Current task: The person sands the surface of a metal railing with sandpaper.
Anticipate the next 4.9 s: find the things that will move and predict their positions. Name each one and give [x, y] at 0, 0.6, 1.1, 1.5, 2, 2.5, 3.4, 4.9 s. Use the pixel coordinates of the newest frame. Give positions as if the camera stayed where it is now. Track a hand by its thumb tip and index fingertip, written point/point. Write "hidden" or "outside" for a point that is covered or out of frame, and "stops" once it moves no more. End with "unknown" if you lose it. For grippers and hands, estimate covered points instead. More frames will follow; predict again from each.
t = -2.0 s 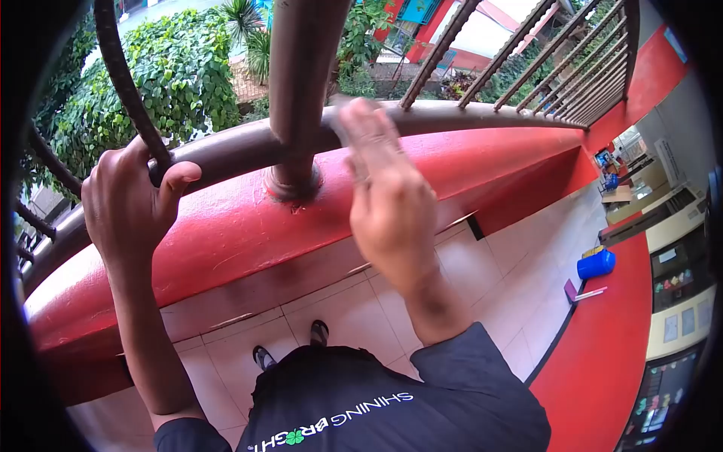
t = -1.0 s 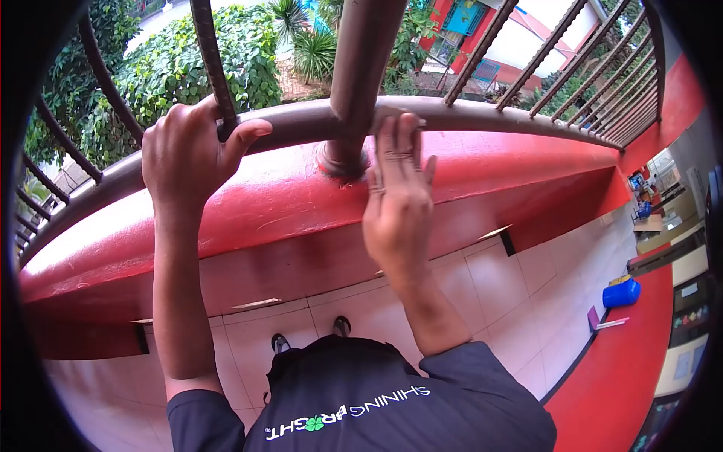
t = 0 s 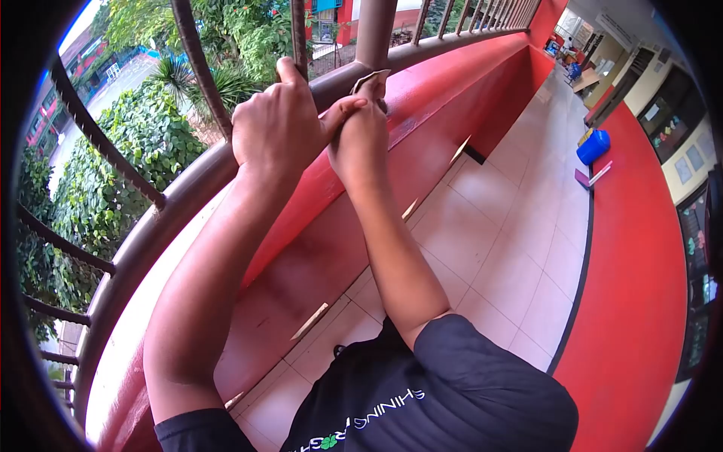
brown sandpaper piece: [372, 86] [377, 78] [372, 79] [381, 83] [379, 69] [371, 84] [383, 87] [440, 97]
left hand: [363, 102]/[279, 84] [312, 85]/[287, 92] [309, 81]/[286, 90] [310, 83]/[285, 91] [309, 83]/[286, 91] [309, 84]/[286, 91] [314, 84]/[287, 93] [306, 87]/[278, 84]
right hand: [351, 97]/[378, 73] [360, 104]/[378, 75] [356, 98]/[365, 77] [358, 89]/[371, 79] [359, 97]/[388, 61] [359, 113]/[382, 77] [371, 101]/[380, 73] [447, 109]/[436, 98]

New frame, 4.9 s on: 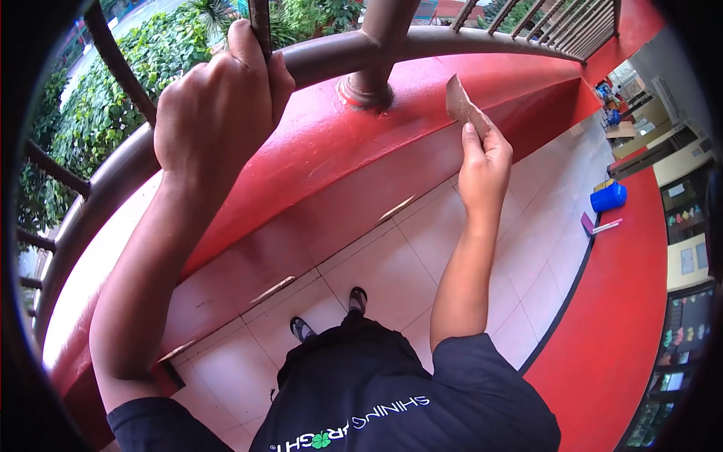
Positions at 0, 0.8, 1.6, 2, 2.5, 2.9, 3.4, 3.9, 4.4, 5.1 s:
brown sandpaper piece: [465, 106] [520, 95] [457, 41] [432, 55] [389, 93] [344, 99] [350, 89] [348, 105] [511, 134] [501, 211]
left hand: [270, 55]/[237, 48] [253, 58]/[225, 38] [256, 55]/[232, 41] [263, 54]/[234, 51] [263, 59]/[237, 63] [257, 51]/[235, 61] [253, 53]/[237, 62] [248, 63]/[232, 78] [264, 51]/[235, 48] outside/[557, 354]
right hand: [470, 125]/[461, 106] [525, 103]/[517, 91] [459, 68]/[458, 39] [433, 91]/[423, 53] [388, 123]/[373, 104] [361, 116]/[346, 99] [361, 105]/[338, 88] [383, 117]/[353, 91] [526, 146]/[519, 135] [512, 221]/[503, 214]

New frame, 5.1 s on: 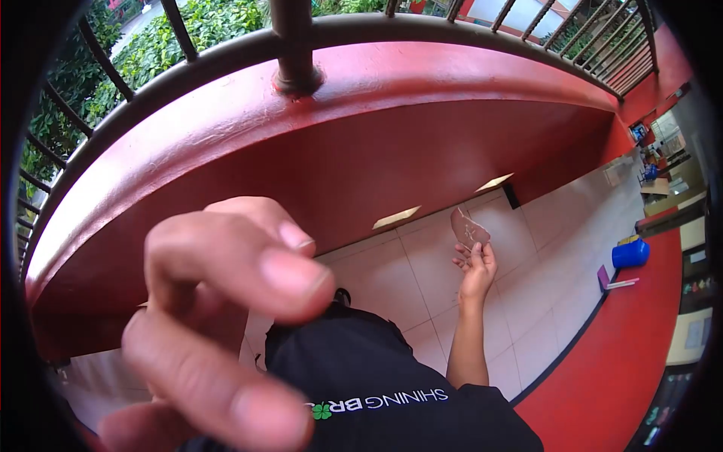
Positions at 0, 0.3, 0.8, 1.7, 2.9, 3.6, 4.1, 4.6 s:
brown sandpaper piece: [468, 229] [460, 245] [461, 226] [343, 2] outside [259, 23] [264, 0] outside
left hand: [118, 405]/[201, 342] [102, 396]/[144, 320] [100, 301]/[83, 228] [217, 103]/[177, 72] [213, 109]/[178, 73] [214, 102]/[179, 68] [219, 95]/[178, 68] [222, 86]/[178, 66]
right hand: [477, 243]/[471, 233] [469, 256]/[462, 248] [469, 239]/[465, 228] [321, 49]/[325, 22] [234, 10]/outside [291, 4]/outside outside outside

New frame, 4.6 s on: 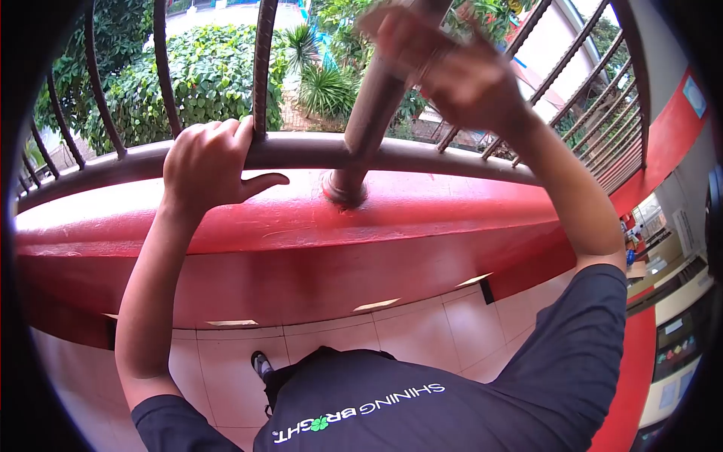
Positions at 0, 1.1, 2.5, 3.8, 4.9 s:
brown sandpaper piece: [386, 34] [372, 65] [356, 97] [364, 88] [343, 130]
right hand: [413, 91]/[379, 81] [419, 66]/[383, 56] [406, 103]/[357, 100] [406, 117]/[370, 106] [398, 126]/[362, 127]

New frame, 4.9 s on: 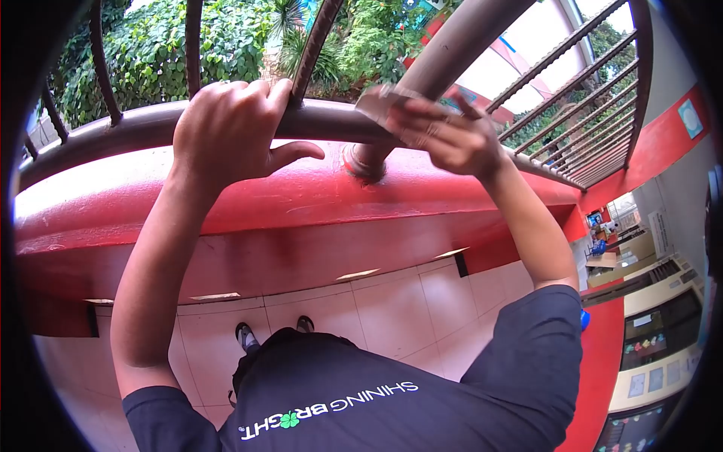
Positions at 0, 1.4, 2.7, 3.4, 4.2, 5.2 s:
brown sandpaper piece: [384, 106] [418, 348] [435, 242] [453, 125] [446, 115] [454, 107]
left hand: [316, 154]/[271, 90] [337, 144]/[271, 110] [339, 160]/[269, 112] [304, 172]/[262, 109] [303, 167]/[266, 112] [309, 164]/[270, 106]
right hand: [439, 111]/[406, 107] [430, 351]/[431, 337] [457, 256]/[444, 237] [471, 136]/[463, 116] [455, 102]/[435, 110] [469, 78]/[442, 88]

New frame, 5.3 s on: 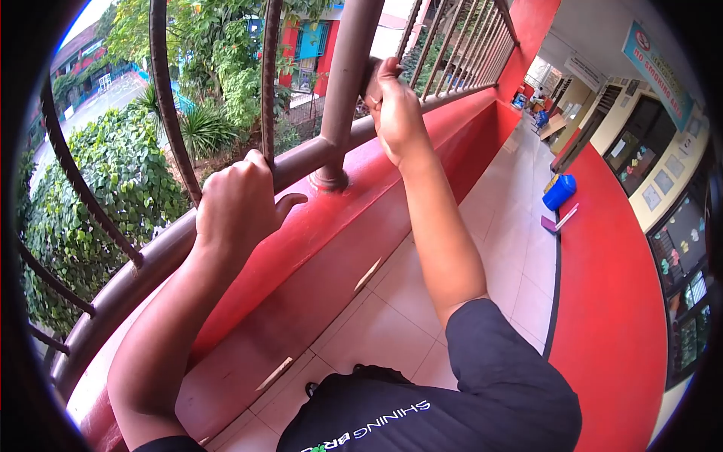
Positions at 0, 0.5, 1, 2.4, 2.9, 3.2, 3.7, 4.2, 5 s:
brown sandpaper piece: [375, 79] [376, 83] [372, 101] [354, 108] [348, 129] [351, 119] [354, 103] [353, 69] [462, 163]
left hand: [306, 199]/[251, 180] [308, 198]/[248, 180] [309, 198]/[250, 181] [301, 196]/[245, 183] [297, 189]/[247, 183] [294, 193]/[241, 194] [289, 193]/[237, 205] [292, 194]/[241, 208] [291, 187]/[247, 182]
right hand: [385, 62]/[361, 83] [373, 62]/[357, 95] [368, 85]/[351, 113] [359, 116]/[332, 110] [360, 104]/[333, 108] [368, 86]/[343, 85] [361, 105]/[339, 110] [356, 97]/[335, 98] [467, 162]/[461, 158]

